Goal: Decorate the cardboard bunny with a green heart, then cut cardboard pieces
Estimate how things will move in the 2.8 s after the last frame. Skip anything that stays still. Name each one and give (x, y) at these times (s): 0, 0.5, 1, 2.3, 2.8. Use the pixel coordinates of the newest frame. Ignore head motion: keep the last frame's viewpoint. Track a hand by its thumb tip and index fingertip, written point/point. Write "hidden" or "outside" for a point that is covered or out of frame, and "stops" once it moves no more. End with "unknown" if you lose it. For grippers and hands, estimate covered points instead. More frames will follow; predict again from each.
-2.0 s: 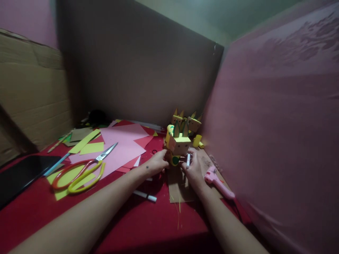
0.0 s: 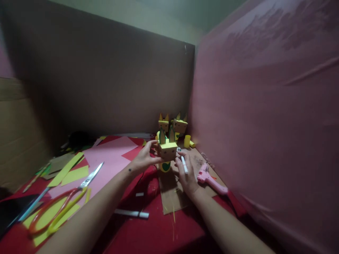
cardboard bunny with green heart: (167, 151) (144, 142) hidden (140, 129) (134, 128)
white marker with green tip: (184, 165) (185, 164) (180, 168) (166, 179) (164, 181)
left hand: (165, 159)/(160, 143) (139, 152)/(141, 141) unknown
right hand: (177, 158)/(177, 154) (180, 157)/(179, 154) (174, 161)/(174, 157) (170, 175)/(163, 169) (169, 176)/(160, 172)

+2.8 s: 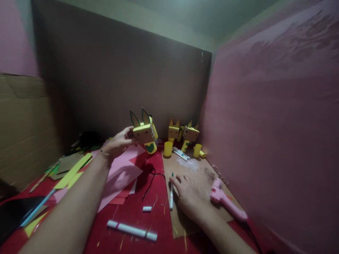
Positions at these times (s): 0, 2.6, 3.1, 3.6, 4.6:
cardboard bunny with green heart: (145, 133) (143, 139) (152, 128) (167, 132) (168, 136)
white marker with green tip: (172, 193) (170, 183) stops
left hand: (140, 143)/(139, 130) (138, 148)/(138, 136) (148, 133)/(147, 123) (163, 136)/(163, 129) (165, 140)/(165, 133)
right hand: (178, 189)/(168, 182) (171, 137)/(174, 137) (171, 138)/(173, 137) unknown

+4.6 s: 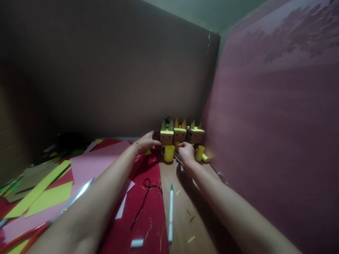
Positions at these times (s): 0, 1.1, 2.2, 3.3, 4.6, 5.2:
white marker with green tip: (171, 214) (171, 214) (171, 214) (170, 224) (151, 221) (145, 232)
small white marker cap: (137, 243) (137, 243) (137, 243) (137, 243) (124, 215) (127, 229)
yellow paper cylinder: (169, 154) hidden (175, 163) stops

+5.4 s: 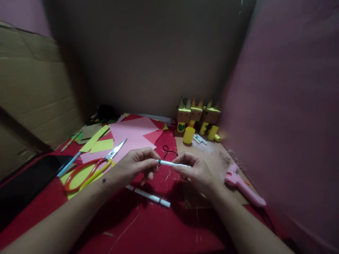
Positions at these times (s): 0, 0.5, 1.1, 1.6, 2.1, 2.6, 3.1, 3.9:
white marker with green tip: (172, 164) (169, 167) (171, 166) (162, 162) (173, 153) (201, 148) (202, 160) (202, 160)
small white marker cap: (157, 162) (155, 164) (157, 163) (151, 155) (167, 144) (185, 148) (201, 152) (201, 152)
white marker with dark bands: (149, 196) (149, 196) (149, 196) (149, 196) (149, 196) (149, 196) (149, 196) (173, 162)
red and yellow scissors: (100, 166) (100, 166) (100, 166) (100, 166) (100, 166) (100, 166) (97, 170) (81, 162)
left hand: (161, 162)/(157, 166) (159, 162)/(155, 169) (160, 160)/(156, 167) (157, 157)/(156, 157) (152, 149)/(150, 146) (97, 127)/(94, 124) (107, 166)/(104, 157) (90, 159)/(87, 157)
right hand: (172, 168)/(174, 166) (170, 169)/(174, 169) (168, 168)/(171, 170) (167, 167)/(164, 173) (177, 159)/(173, 162) (200, 158)/(198, 156) (175, 170)/(173, 166) (176, 173)/(170, 171)

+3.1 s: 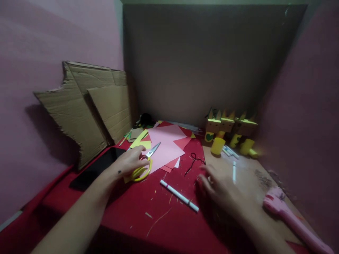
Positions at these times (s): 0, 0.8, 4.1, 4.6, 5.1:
white marker with dark bands: (179, 195) (202, 168) (232, 174) stops
rectangular cardboard sheet: (114, 111) (114, 111) (166, 164) (167, 166) (170, 164)
red and yellow scissors: (145, 161) (134, 154) hidden hidden hidden
left hand: (149, 160)/(146, 153) (137, 152)/(135, 151) unknown
right hand: (205, 176)/(202, 171) (204, 179)/(199, 177) (205, 181)/(194, 169) (204, 181)/(193, 167) (205, 181)/(194, 164)

